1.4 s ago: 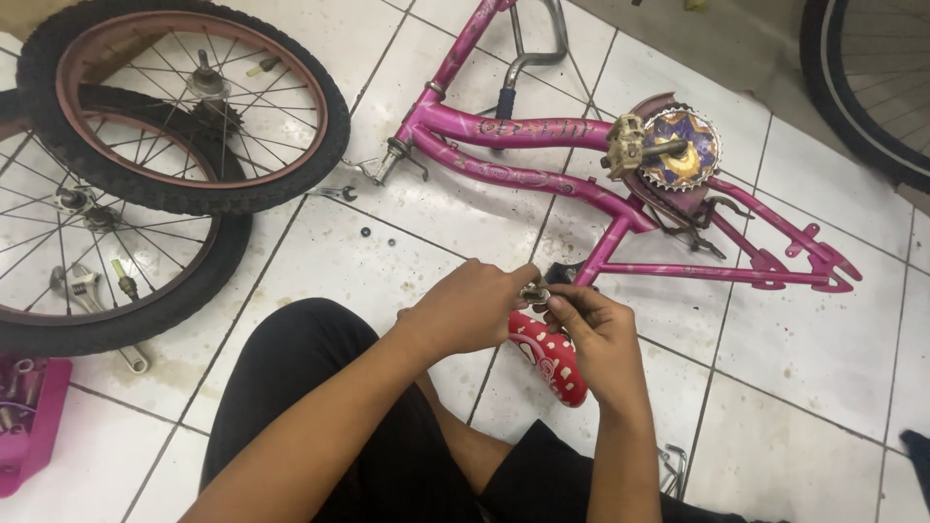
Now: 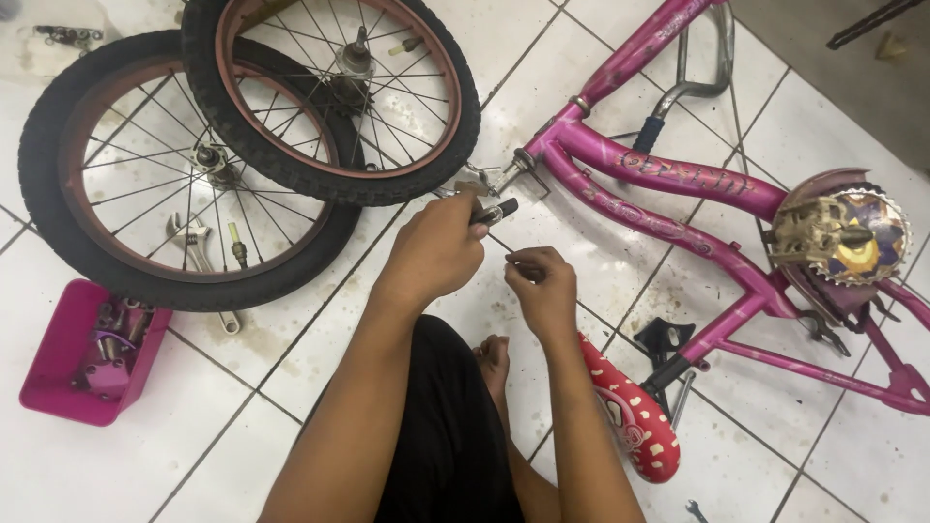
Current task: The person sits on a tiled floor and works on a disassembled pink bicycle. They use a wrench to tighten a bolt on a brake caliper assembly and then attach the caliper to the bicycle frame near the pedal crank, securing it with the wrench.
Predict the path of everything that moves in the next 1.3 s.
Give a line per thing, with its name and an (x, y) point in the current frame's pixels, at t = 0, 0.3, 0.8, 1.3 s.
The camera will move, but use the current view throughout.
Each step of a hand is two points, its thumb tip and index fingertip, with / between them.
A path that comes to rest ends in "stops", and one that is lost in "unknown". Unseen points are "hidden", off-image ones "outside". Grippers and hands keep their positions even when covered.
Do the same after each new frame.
metal brake caliper assembly: (488, 212) (548, 239) (645, 320) (667, 359)
small dark washer: (510, 259) (598, 295) (724, 374) hidden
left hand: (471, 227)/(469, 219) (532, 255)/(527, 253) (619, 335)/(619, 317) (657, 375)/(645, 362)
right hand: (508, 270)/(507, 260) (592, 301)/(599, 286) (692, 372)/(712, 361) (690, 388)/(706, 378)

